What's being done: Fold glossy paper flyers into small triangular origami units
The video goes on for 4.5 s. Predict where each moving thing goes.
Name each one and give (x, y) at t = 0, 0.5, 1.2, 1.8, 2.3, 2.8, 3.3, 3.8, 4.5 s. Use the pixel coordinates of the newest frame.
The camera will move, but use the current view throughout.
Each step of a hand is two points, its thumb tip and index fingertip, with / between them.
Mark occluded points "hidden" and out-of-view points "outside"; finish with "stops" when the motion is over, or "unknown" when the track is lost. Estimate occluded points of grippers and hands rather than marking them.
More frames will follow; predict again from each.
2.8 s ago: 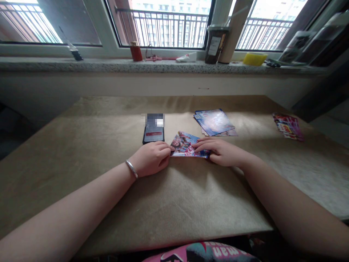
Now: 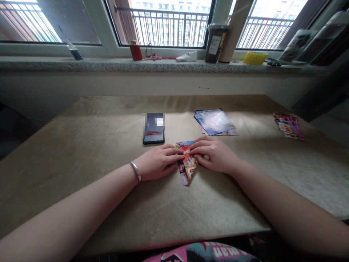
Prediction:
left hand: (178, 166)/(188, 158) (175, 163)/(183, 162) (175, 162)/(184, 161) (176, 158)/(181, 156) (178, 159)/(183, 155) (182, 162)/(184, 151) (183, 166)/(186, 151) (186, 168)/(185, 151) (186, 163)/(188, 150)
right hand: (196, 156)/(190, 157) (197, 162)/(187, 153) (192, 161)/(183, 151) unknown

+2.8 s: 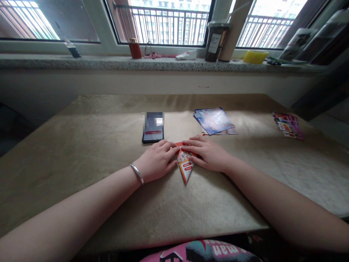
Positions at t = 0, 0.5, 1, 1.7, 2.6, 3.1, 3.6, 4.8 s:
glossy blue and red square flyer: (185, 159) (186, 158) (186, 157) (188, 155) (189, 155) (189, 154) (191, 153) (191, 151)
left hand: (179, 160)/(182, 150) (180, 165)/(183, 149) (183, 166)/(183, 149) (183, 161)/(185, 149) (186, 159)/(185, 152) (186, 160)/(189, 153) (188, 161)/(195, 157) (188, 162)/(197, 160)
right hand: (189, 158)/(180, 150) (190, 155)/(184, 154) (194, 154)/(190, 157) (199, 156)/(195, 158) (198, 156)/(197, 158) (200, 157)/(197, 160) (203, 156)/(199, 159) (203, 153)/(204, 156)

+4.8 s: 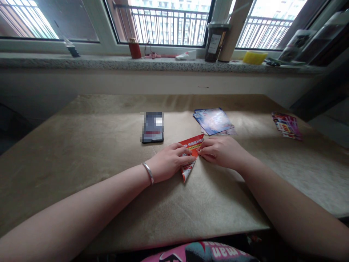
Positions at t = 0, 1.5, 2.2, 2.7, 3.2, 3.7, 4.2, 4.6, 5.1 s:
glossy blue and red square flyer: (191, 151) (192, 153) (193, 152) (192, 151) (191, 151) (191, 150) (192, 146) (189, 144) (189, 144)
left hand: (188, 162)/(196, 161) (188, 164)/(197, 161) (189, 164)/(198, 161) (189, 163)/(198, 160) (189, 162)/(196, 160) (193, 184)/(197, 164) (184, 160)/(189, 161) (181, 157)/(188, 156) (182, 159)/(189, 154)
right hand: (203, 154)/(203, 156) (209, 140)/(207, 141) (208, 144)/(207, 147) (204, 158)/(203, 163) (202, 156)/(199, 159) (200, 152)/(198, 147) (203, 145)/(206, 146) (195, 153)/(191, 155) (196, 153)/(189, 155)

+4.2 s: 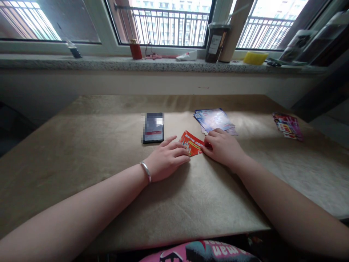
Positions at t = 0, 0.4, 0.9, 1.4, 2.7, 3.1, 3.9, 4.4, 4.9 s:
left hand: (184, 160)/(190, 161) (181, 157)/(188, 156) (183, 159)/(189, 155) (180, 158)/(182, 157) (167, 158)/(169, 160) (167, 158)/(167, 162) (172, 159)/(180, 158) (172, 158)/(176, 159) (169, 159)/(169, 162)
right hand: (203, 146)/(206, 147) (196, 153)/(191, 156) (196, 153)/(189, 155) (196, 154)/(191, 156) (200, 155)/(193, 157) (200, 154)/(193, 158) (198, 156)/(190, 157) (204, 154)/(195, 157) (211, 152)/(203, 157)

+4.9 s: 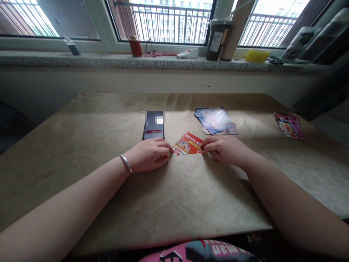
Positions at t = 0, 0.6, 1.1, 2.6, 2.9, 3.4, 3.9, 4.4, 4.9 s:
glossy blue and red square flyer: (189, 145) (190, 145) (190, 145) (191, 144) (189, 144) (187, 144) (186, 146) (190, 144) (194, 136)
left hand: (168, 158)/(168, 161) (166, 157)/(166, 161) (167, 156)/(167, 160) (178, 153)/(181, 151) (174, 153)/(177, 150) (171, 146)/(173, 145) (169, 147)/(176, 146) (172, 148)/(181, 144) (173, 151)/(184, 136)
right hand: (211, 150)/(203, 156) (222, 149)/(211, 154) (232, 147)/(219, 154) (198, 150)/(193, 138) (192, 150)/(195, 138) (192, 152)/(193, 139) (192, 154)/(192, 138) (199, 140)/(200, 144) (205, 136)/(207, 139)

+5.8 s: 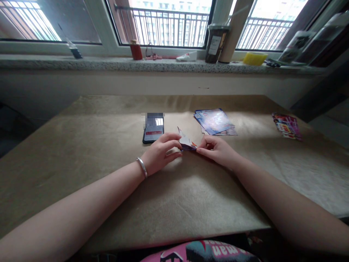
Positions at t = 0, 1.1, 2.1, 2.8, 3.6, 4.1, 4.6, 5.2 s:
glossy blue and red square flyer: (187, 143) (194, 145) (193, 147) (192, 145) (191, 139) (190, 140) (188, 141) (188, 150)
left hand: (180, 153)/(181, 150) (173, 154)/(172, 155) (175, 153)/(175, 152) (175, 152)/(169, 152) (174, 148)/(182, 145) (174, 150)/(179, 149) (169, 149)/(173, 144) (175, 155)/(179, 151)
right hand: (196, 150)/(202, 152) (208, 138)/(213, 141) (208, 146)/(198, 142) (216, 149)/(204, 146) (198, 143)/(204, 138) (205, 140)/(202, 137) (210, 147)/(209, 147) (206, 153)/(200, 154)

